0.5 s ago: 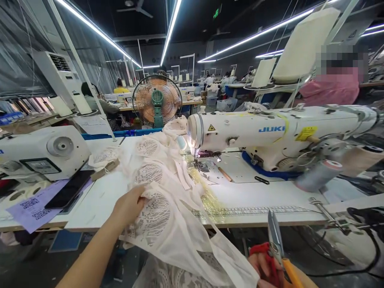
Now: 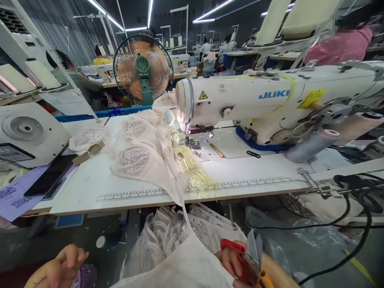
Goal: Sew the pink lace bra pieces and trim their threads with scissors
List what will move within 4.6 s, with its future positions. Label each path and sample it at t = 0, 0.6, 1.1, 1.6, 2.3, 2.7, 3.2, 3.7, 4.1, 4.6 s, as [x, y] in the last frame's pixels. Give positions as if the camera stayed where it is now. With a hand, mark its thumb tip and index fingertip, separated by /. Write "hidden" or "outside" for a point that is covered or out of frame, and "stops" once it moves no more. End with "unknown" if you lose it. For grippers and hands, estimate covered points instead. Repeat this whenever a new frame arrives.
red and orange handled scissors: [252, 264] [230, 244] [200, 232] [214, 245] [231, 259] [242, 255] [256, 266] [262, 265] [246, 264] [242, 273]
pink lace bra piece: [183, 270] [183, 275] [176, 275] [188, 266] outside [222, 281] [218, 277] [216, 274] [221, 272] [211, 278]
right hand: [232, 280]/[237, 282] [234, 278]/[231, 261] [198, 257]/[212, 233] [205, 275]/[214, 264] outside/[228, 271] [235, 282]/[229, 261] [235, 260]/[237, 267] [235, 259]/[236, 263] [223, 259]/[230, 263] [224, 276]/[226, 264]

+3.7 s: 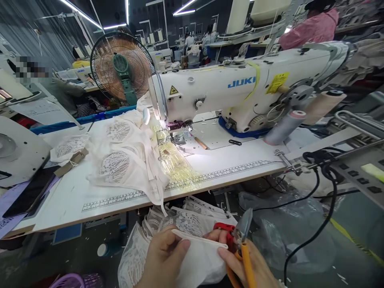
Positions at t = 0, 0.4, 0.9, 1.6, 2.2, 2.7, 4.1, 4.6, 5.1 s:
red and orange handled scissors: [241, 246] [227, 248] [225, 258] [233, 268] [233, 266] [232, 263] [240, 233] [226, 211] [216, 197]
pink lace bra piece: [201, 262] [202, 260] [197, 268] [197, 270] [198, 268] [197, 268] [183, 254] [153, 264] [123, 274]
pink lace bra piece: [126, 168] [126, 168] [126, 168] [126, 168] [126, 168] [126, 168] [126, 168] [126, 168] [134, 170]
left hand: [189, 238]/[187, 255] [185, 255]/[197, 250] [203, 247]/[201, 255] [201, 246]/[193, 263] [202, 248]/[196, 259] [204, 247]/[193, 257] [158, 258]/[165, 227] unknown
right hand: [217, 245]/[220, 249] [206, 247]/[214, 250] [209, 263]/[211, 252] outside/[250, 280] outside/[258, 282] [233, 287]/[255, 275] [209, 238]/[211, 232] unknown

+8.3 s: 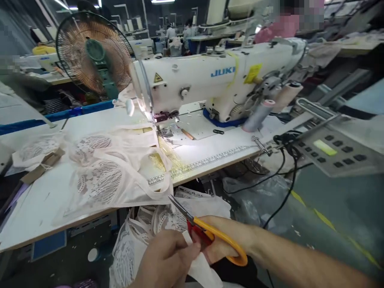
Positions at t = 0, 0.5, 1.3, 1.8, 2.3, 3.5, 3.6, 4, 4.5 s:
red and orange handled scissors: [203, 228] [209, 227] [219, 229] [224, 233] [223, 226] [207, 243] [208, 246] [206, 244] [218, 230]
pink lace bra piece: [198, 268] [198, 270] [192, 248] [194, 246] [196, 244] [195, 251] [195, 258] [181, 252] [190, 251]
left hand: [193, 244]/[189, 260] [191, 238]/[182, 251] [178, 232]/[164, 208] [180, 237]/[177, 228] [176, 232]/[175, 240] [181, 254]/[192, 246] [191, 248]/[199, 246] [182, 231]/[181, 241] [193, 229]/[189, 236]
right hand: [200, 268]/[202, 248] [210, 261]/[209, 254] [212, 260]/[207, 235] [207, 232]/[215, 239] [206, 233]/[209, 234] [193, 243]/[203, 242] [194, 246]/[205, 245] [197, 253]/[201, 238] [204, 247]/[203, 241]

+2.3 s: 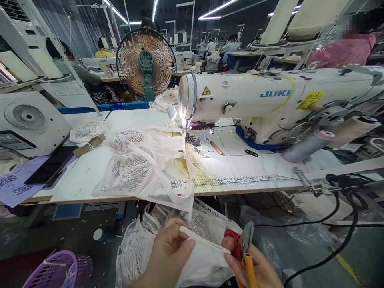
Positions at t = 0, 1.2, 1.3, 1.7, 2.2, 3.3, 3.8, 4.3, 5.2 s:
red and orange handled scissors: [245, 253] [225, 262] [226, 266] [224, 263] [242, 254] [245, 261] [246, 263] [261, 246] [316, 247]
pink lace bra piece: [204, 260] [208, 267] [207, 274] [194, 260] [206, 264] [212, 259] [213, 262] [212, 261] [197, 244]
left hand: [193, 239]/[190, 246] [196, 262]/[211, 259] [206, 260]/[215, 262] [199, 240]/[196, 250] [216, 242]/[208, 248] [221, 239]/[212, 244] [218, 239]/[206, 244] [218, 240]/[210, 245] [149, 249]/[160, 224]
right hand: [224, 252]/[225, 255] [210, 256]/[220, 260] [211, 260]/[222, 264] [213, 269]/[218, 255] [224, 264]/[222, 259] outside/[251, 287] outside/[259, 287] [247, 266]/[254, 264] [249, 238]/[243, 232]

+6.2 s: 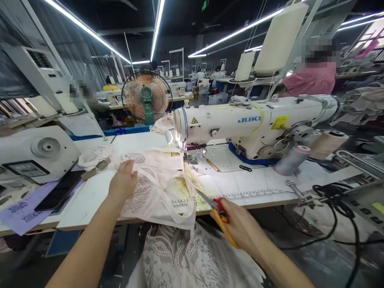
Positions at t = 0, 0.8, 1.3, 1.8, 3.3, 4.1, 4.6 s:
red and orange handled scissors: [218, 212] hidden hidden [236, 261] [235, 278] [234, 264] [225, 272]
pink lace bra piece: [153, 194] [172, 236] [195, 287] [194, 284] [202, 285] outside outside

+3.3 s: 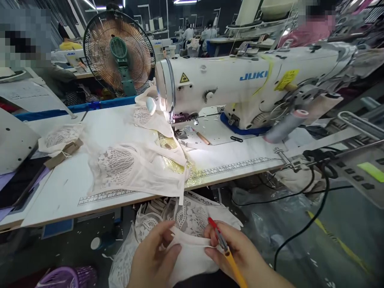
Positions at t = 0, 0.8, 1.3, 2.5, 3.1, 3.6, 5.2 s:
red and orange handled scissors: [225, 248] [223, 234] [214, 241] [225, 252] [214, 249] [237, 248] [257, 253]
pink lace bra piece: [192, 258] [192, 260] [187, 270] [200, 269] [181, 255] [183, 233] [212, 254]
left hand: [173, 242]/[173, 225] [183, 246]/[181, 255] [196, 255]/[198, 266] [204, 255]/[210, 251] [187, 229]/[184, 237] [190, 235]/[187, 239] [225, 233]/[214, 242]
right hand: [209, 248]/[218, 250] [209, 247]/[215, 251] [212, 262]/[212, 244] [206, 252]/[211, 248] [199, 260]/[199, 241] [209, 248]/[214, 253] [261, 280]/[285, 275]

